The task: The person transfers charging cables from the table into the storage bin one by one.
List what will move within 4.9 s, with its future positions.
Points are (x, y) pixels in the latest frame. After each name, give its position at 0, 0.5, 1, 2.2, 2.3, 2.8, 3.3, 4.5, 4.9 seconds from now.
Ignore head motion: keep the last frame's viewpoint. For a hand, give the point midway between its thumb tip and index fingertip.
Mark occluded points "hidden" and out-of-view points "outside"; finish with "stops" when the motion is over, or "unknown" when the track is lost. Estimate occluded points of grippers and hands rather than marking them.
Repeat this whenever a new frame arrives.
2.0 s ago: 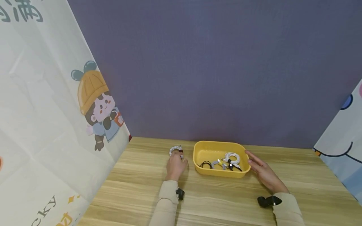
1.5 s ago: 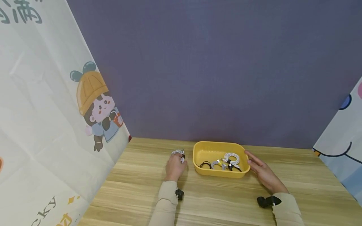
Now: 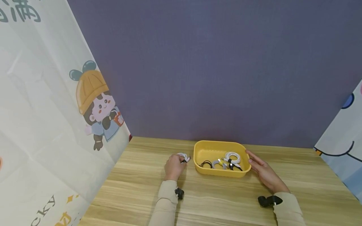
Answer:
coiled white charging cable: (183, 158) (182, 154) (182, 150) (181, 150) (182, 150) (186, 146) (190, 147) (204, 148) (207, 149)
left hand: (187, 164) (185, 160) (185, 156) (187, 155) (187, 155) (192, 151) (196, 152) (210, 153) (212, 155)

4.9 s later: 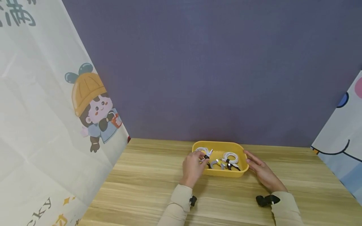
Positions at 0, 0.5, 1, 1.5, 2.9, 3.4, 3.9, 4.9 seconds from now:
coiled white charging cable: (204, 153) (204, 152) (209, 145) (209, 151) (209, 158) (208, 161) stops
left hand: (209, 159) (210, 158) (214, 149) (213, 155) (212, 165) (211, 169) (208, 169) (207, 169)
right hand: (248, 156) (248, 156) (248, 152) (248, 159) (246, 166) (245, 170) stops

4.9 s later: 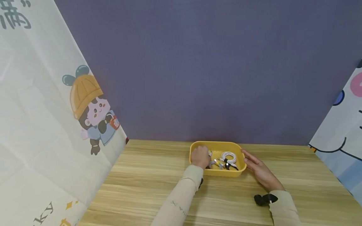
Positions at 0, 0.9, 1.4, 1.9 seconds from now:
left hand: (210, 159) (193, 150) (192, 153) (192, 155)

